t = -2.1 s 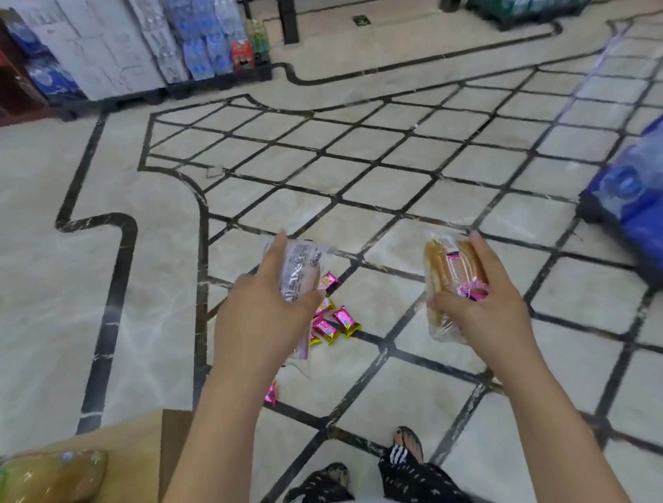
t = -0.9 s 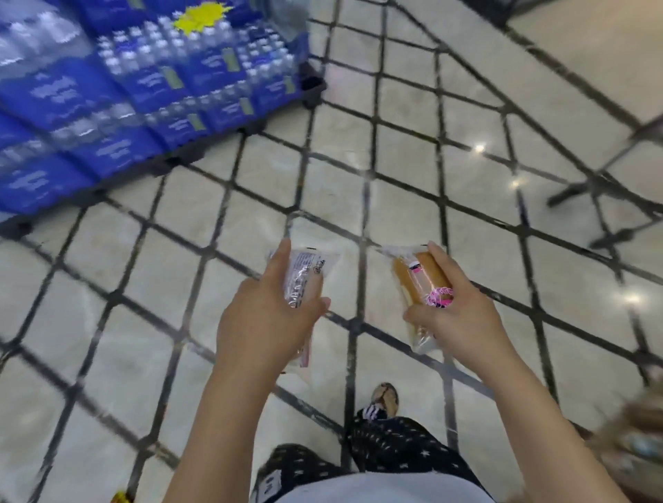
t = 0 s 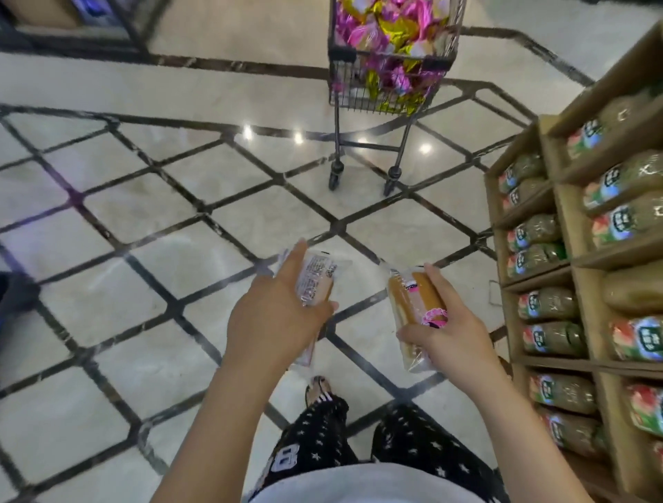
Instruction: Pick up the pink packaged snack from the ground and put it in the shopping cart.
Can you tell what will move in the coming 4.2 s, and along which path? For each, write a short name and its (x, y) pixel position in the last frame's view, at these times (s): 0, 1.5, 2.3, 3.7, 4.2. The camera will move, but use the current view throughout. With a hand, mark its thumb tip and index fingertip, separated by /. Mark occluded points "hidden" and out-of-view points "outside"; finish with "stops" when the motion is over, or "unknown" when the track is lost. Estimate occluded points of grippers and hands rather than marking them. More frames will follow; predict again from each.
clear-wrapped pale snack pack: (313, 296) outside outside hidden hidden
clear-wrapped bread with pink label: (416, 311) outside outside hidden hidden
left hand: (340, 294)/(301, 231) outside (469, 5)/(478, 0) outside outside
right hand: (401, 327)/(424, 261) outside (467, 45)/(500, 64) outside outside

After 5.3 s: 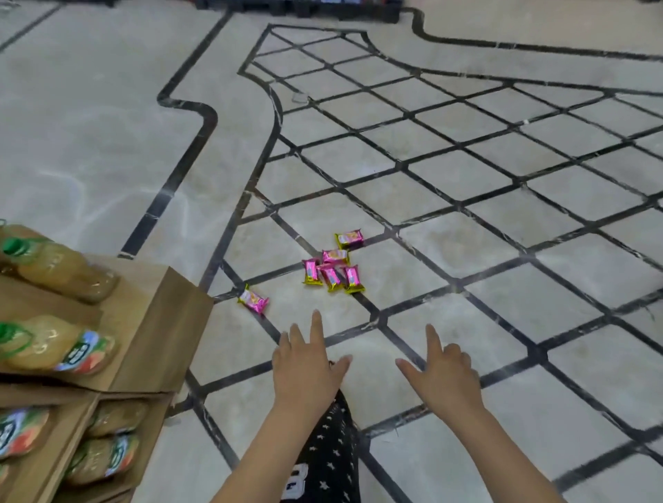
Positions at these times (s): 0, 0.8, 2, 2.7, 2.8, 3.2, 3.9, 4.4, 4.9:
pink and gold snack packet: (331, 276) (331, 276) (329, 261) (374, 138) (379, 139) (363, 145) (479, 396) outside hidden
pink and gold snack packet: (352, 277) (352, 277) (369, 254) (439, 153) (446, 150) (438, 187) outside outside hidden
left hand: (349, 347)/(312, 304) (346, 255)/(328, 242) (337, 260)/(327, 246) (386, 135)/(371, 109) (394, 138)/(375, 108) (372, 149)/(378, 110) (484, 421)/(559, 393) unknown
right hand: (398, 351)/(432, 319) (363, 253)/(374, 238) (366, 259)/(371, 240) (435, 153)/(452, 128) (440, 149)/(460, 124) (432, 180)/(469, 157) outside unknown

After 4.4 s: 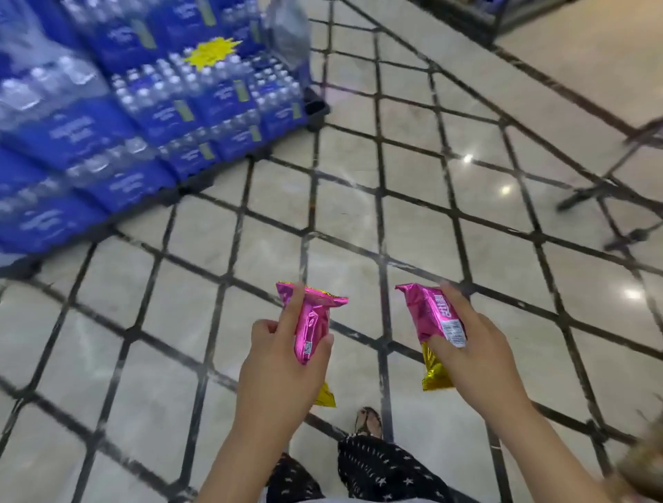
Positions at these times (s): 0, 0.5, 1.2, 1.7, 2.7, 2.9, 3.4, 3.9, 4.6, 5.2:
pink and gold snack packet: (311, 332) (440, 219) (619, 84) outside outside outside hidden hidden hidden hidden
pink and gold snack packet: (435, 330) (541, 267) outside outside outside outside outside hidden hidden hidden
left hand: (331, 330)/(304, 276) (454, 226)/(450, 178) (629, 95)/(640, 56) outside outside outside outside outside outside (635, 225)/(662, 278)
right hand: (429, 333)/(440, 279) (536, 263)/(568, 228) outside outside outside outside outside outside (600, 96)/(562, 113) (553, 201)/(498, 214)

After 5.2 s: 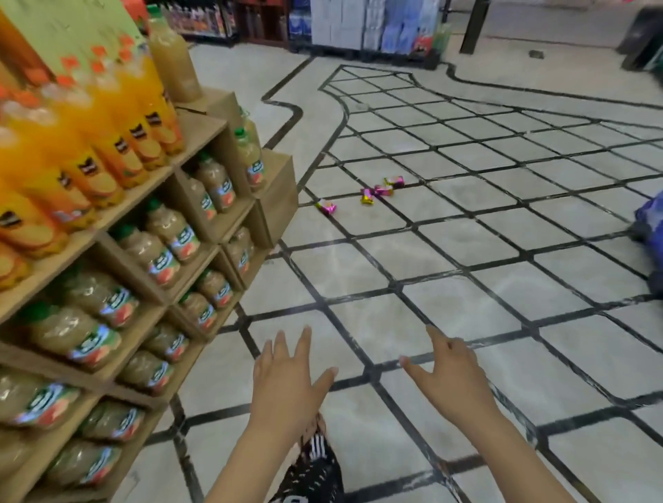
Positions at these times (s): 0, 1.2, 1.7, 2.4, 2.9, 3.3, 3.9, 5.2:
pink and gold snack packet: (383, 191) (383, 191) (383, 191) (383, 191) (383, 191) (385, 191) (379, 171) (414, 88)
pink and gold snack packet: (394, 181) (394, 181) (394, 181) (394, 181) (394, 181) (391, 182) (401, 160) (427, 63)
left hand: (334, 358)/(304, 318) (418, 87)/(402, 77) (412, 52)/(399, 48) (419, 74)/(404, 73) (407, 151)/(393, 148) (392, 196)/(385, 184) (385, 172)/(376, 165) (416, 79)/(402, 77)
right hand: (402, 354)/(429, 322) (452, 93)/(465, 86) (436, 61)/(448, 55) (445, 68)/(443, 63) (415, 137)/(410, 130) (396, 182)/(388, 174) (404, 160)/(396, 152) (433, 54)/(420, 49)

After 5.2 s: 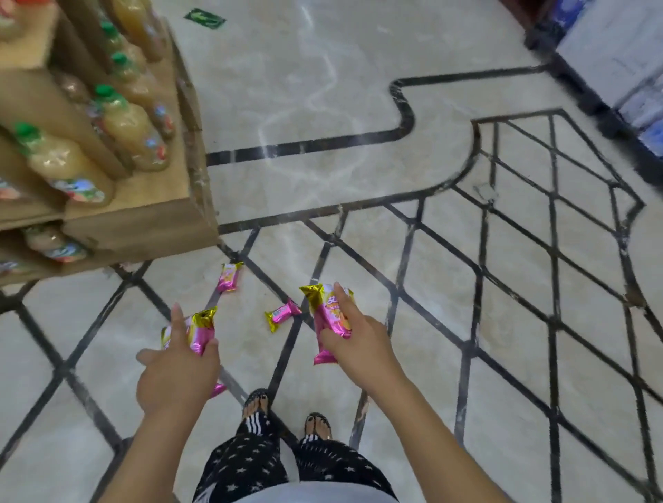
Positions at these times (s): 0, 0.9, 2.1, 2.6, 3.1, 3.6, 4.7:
pink and gold snack packet: (195, 340) outside hidden hidden hidden hidden hidden
pink and gold snack packet: (329, 317) outside outside hidden hidden hidden hidden
left hand: (209, 331)/(172, 300) outside unknown
right hand: (324, 325)/(333, 278) outside outside unknown

